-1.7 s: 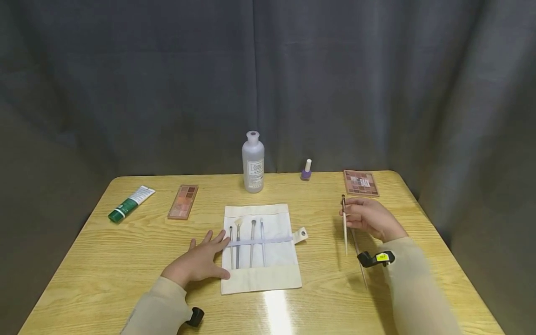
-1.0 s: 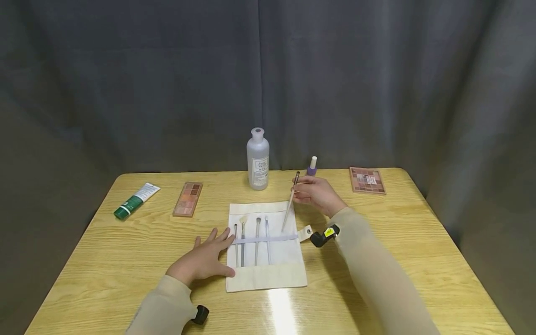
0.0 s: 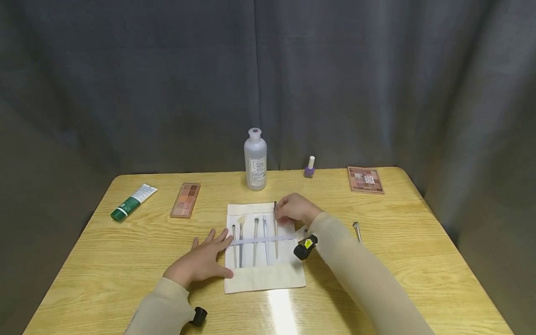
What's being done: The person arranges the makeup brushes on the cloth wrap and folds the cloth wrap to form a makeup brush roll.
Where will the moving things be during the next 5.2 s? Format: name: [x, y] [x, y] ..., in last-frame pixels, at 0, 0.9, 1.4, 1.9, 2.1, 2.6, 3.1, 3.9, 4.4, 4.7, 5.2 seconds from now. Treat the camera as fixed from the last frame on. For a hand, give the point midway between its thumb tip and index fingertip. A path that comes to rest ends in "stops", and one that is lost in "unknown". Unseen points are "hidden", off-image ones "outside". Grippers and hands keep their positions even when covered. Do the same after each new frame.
white makeup brush with silver-gray tip: [359, 236] [359, 236] [359, 236] [359, 236] [359, 236] [373, 254] [359, 247] [301, 198] [290, 201] [287, 209] [288, 229]
right hand: [277, 213] [278, 224] [297, 203] [338, 205] [348, 213] [350, 232] [342, 221] [305, 178] [292, 183] [288, 192] [285, 209]

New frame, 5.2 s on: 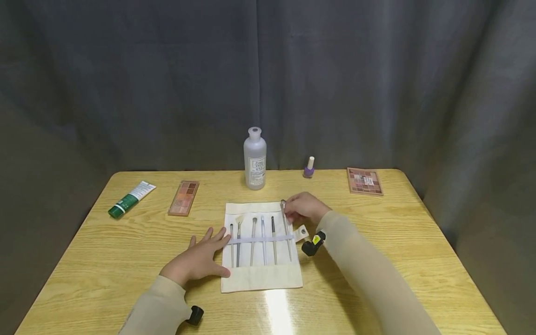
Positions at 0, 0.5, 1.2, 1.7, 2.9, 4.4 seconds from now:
white makeup brush with dark tip: [274, 240] [274, 240] [274, 240] [274, 240] [266, 227] [267, 239]
white makeup brush with silver-gray tip: [286, 231] [287, 236] [289, 240] hidden [268, 215] [268, 228]
right hand: [284, 209] [286, 217] [289, 223] [276, 233] [294, 270] [302, 260]

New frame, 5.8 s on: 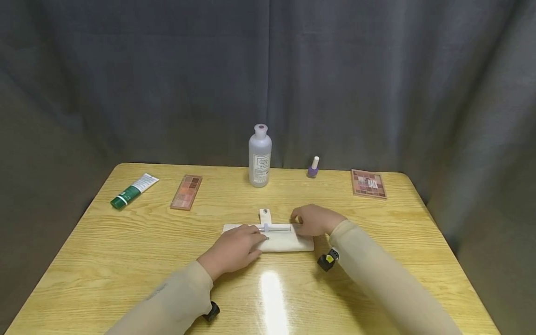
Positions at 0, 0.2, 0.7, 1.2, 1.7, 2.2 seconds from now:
right hand: [292, 222] [275, 211] [264, 221] [267, 231] [269, 235] [266, 235]

